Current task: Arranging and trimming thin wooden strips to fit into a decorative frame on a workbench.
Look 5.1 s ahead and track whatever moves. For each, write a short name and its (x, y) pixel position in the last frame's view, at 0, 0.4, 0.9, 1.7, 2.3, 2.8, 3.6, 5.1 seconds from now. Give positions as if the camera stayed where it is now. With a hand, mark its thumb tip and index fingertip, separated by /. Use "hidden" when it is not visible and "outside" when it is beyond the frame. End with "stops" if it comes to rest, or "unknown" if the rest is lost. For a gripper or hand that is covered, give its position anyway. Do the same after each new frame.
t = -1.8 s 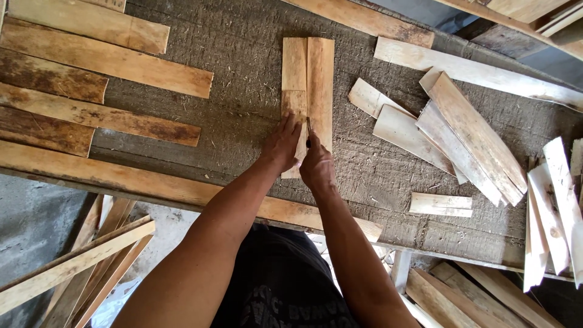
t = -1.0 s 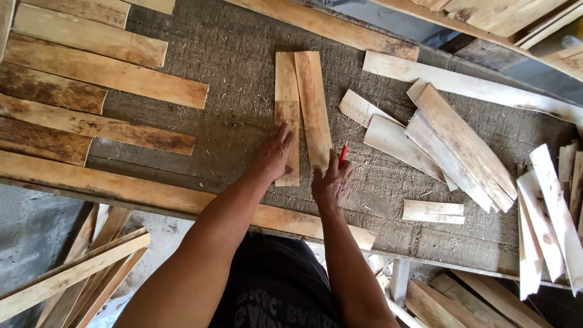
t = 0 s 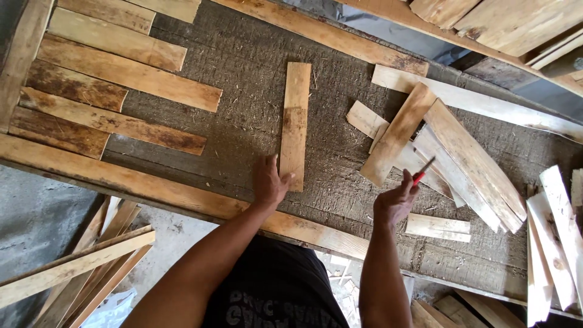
red utility knife: (420, 175) (372, 160) (348, 166) stops
long tan wooden strip: (296, 100) (298, 100) (297, 101) (333, 120) (332, 139) (299, 160) (278, 178) (292, 182)
short speckled wooden strip: (292, 149) (295, 150) (291, 150) (326, 158) (415, 184) stops
left hand: (294, 176)/(277, 153) (291, 177)/(274, 163) (286, 178)/(275, 167) (278, 175)/(277, 170) (307, 192)/(305, 172) (254, 185)/(258, 183) (243, 198)/(249, 186) (259, 212)/(262, 202)
right hand: (400, 183)/(403, 170) (364, 174)/(355, 169) (302, 170)/(309, 167) (329, 182)/(330, 183) (404, 208)/(415, 211) (349, 171)/(358, 159) (284, 143)/(293, 123) (314, 138)/(324, 124)

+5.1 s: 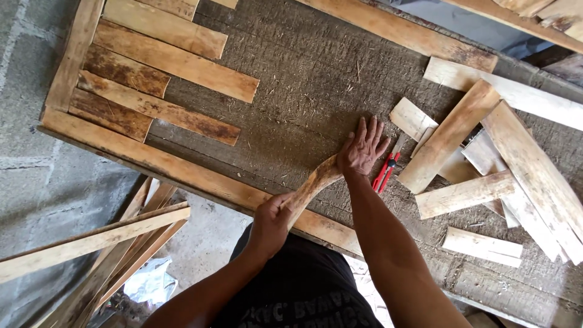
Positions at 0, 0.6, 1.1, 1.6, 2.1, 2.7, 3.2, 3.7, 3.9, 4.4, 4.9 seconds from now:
red utility knife: (388, 168) (388, 168) (388, 168) (388, 168) (391, 162) (377, 162) (347, 165) (344, 165) (344, 168) (349, 167) (343, 162)
long tan wooden strip: (323, 175) (306, 172) (312, 157) (311, 151) (290, 158) (273, 152) (274, 147) stops
left hand: (290, 205)/(294, 195) (262, 182)/(269, 174) (265, 144)/(274, 144) (309, 142)/(306, 142) (311, 149)/(321, 132) (298, 164)/(322, 145) (299, 159)/(322, 143) (296, 148)/(321, 142) (297, 151)/(322, 140) (297, 159)/(314, 137) (298, 150)/(316, 136)
right hand: (351, 132)/(364, 118) (337, 165)/(339, 139) (338, 176)/(338, 176) (319, 177)/(318, 176) (381, 174)/(400, 159) (374, 180)/(384, 169) (353, 173)/(351, 152) (351, 181)/(349, 156) (350, 189)/(350, 161) (355, 185)/(353, 159) (351, 174)/(348, 154)

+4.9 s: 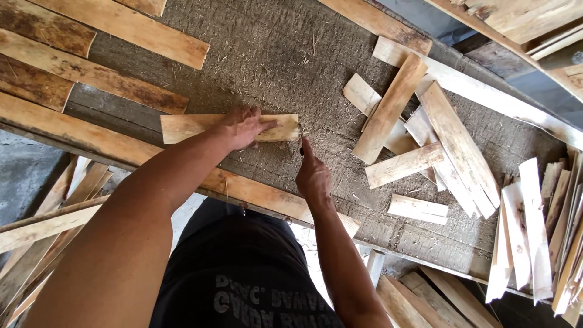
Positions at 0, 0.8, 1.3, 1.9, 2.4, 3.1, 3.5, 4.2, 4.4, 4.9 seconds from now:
red utility knife: (302, 146) (300, 151) (307, 146) (302, 152) (337, 165) hidden hidden (334, 155) stops
long tan wooden strip: (230, 128) (228, 129) (230, 130) (231, 127) (234, 131) (283, 115) (260, 88) (222, 46) (225, 46) (210, 61)
left hand: (255, 135)/(273, 120) (255, 146)/(275, 121) (257, 147)/(272, 124) (257, 148)/(275, 121) (257, 148)/(263, 111) (222, 98)/(205, 79) (176, 67)/(180, 56) (152, 14)/(154, 11) (144, 11)/(152, 14) (129, 15)/(133, 40)
right hand: (309, 158)/(306, 138) (311, 166)/(301, 145) (313, 159)/(309, 139) (313, 171)/(303, 144) (340, 176)/(348, 171) (347, 128)/(339, 127) (329, 100)/(324, 95) (288, 66)/(285, 60) (292, 66)/(287, 61) (290, 57)/(284, 49)

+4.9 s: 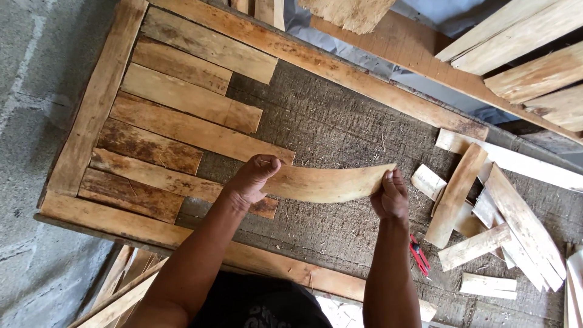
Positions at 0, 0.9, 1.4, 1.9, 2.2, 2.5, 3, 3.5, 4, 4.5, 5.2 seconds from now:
long tan wooden strip: (326, 184) (326, 130) (328, 100) (328, 95) (328, 94) (328, 94) (324, 94) (327, 94) (324, 95) (326, 95) (328, 90)
left hand: (274, 161)/(267, 174) (265, 103)/(267, 111) (260, 74)/(261, 79) (256, 81)/(264, 70) (258, 85)/(265, 74) (254, 88)/(267, 75) (258, 84)/(267, 73) (263, 71)/(268, 75) (265, 75)/(270, 71) (267, 74)/(276, 65) (265, 69)/(276, 62)
right hand: (387, 171)/(383, 165) (384, 141)/(379, 137) (383, 122)/(383, 119) (381, 109)/(380, 109) (380, 108)/(383, 111) (377, 111)/(382, 112) (375, 113)/(379, 114) (376, 113)/(381, 113) (373, 113)/(378, 114) (376, 113)/(379, 112) (377, 114)/(387, 111)

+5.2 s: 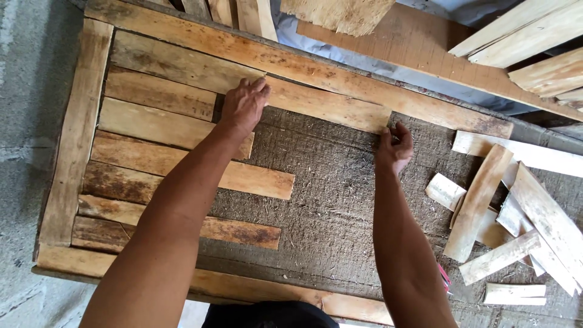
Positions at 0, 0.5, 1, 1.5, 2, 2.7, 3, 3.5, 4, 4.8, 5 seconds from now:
orange-brown wooden strip: (478, 203) (478, 203) (478, 203) (478, 203) (478, 211) (387, 266) (373, 257) (370, 248) (377, 247) (371, 246) (368, 251)
left hand: (255, 94)/(267, 84) (244, 99)/(256, 79) (280, 151)/(275, 134) (345, 277)/(344, 260) (371, 298)/(370, 277) (342, 283)/(348, 263) (328, 265)/(323, 251) (322, 255)/(319, 243) (327, 259)/(327, 248) (323, 258)/(323, 253) (317, 262)/(317, 256)
right hand: (385, 129)/(396, 124) (379, 158)/(392, 152) (371, 254)/(378, 243) (440, 254)/(491, 257) (465, 252)/(464, 249) (441, 270)/(442, 268) (423, 257)/(421, 254) (368, 229)/(379, 207) (370, 226)/(380, 204) (376, 220)/(384, 201) (398, 210)/(406, 194)

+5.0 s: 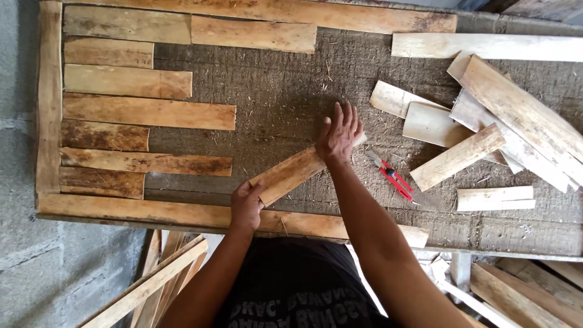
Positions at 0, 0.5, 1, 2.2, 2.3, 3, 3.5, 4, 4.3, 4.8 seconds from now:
red utility knife: (394, 177) (394, 177) (394, 177) (380, 172) (359, 168) (298, 131) (295, 133) (301, 136) (311, 145) (318, 152)
orange-brown wooden strip: (308, 165) (312, 153) (318, 149) (305, 138) stops
left hand: (261, 181)/(264, 179) (275, 169)/(285, 179) (302, 180)/(300, 166) (282, 144)/(283, 132) (282, 148)/(285, 132) (292, 143)/(278, 123) (294, 147)/(276, 125) stops
right hand: (326, 116)/(337, 102) (321, 113)/(336, 95) (322, 114)/(334, 97) (375, 177)/(389, 170) (349, 177)/(363, 167) (318, 147)/(295, 127) (310, 144)/(293, 130) (316, 150)/(298, 135) (328, 156)/(310, 146) (331, 160)/(314, 151)

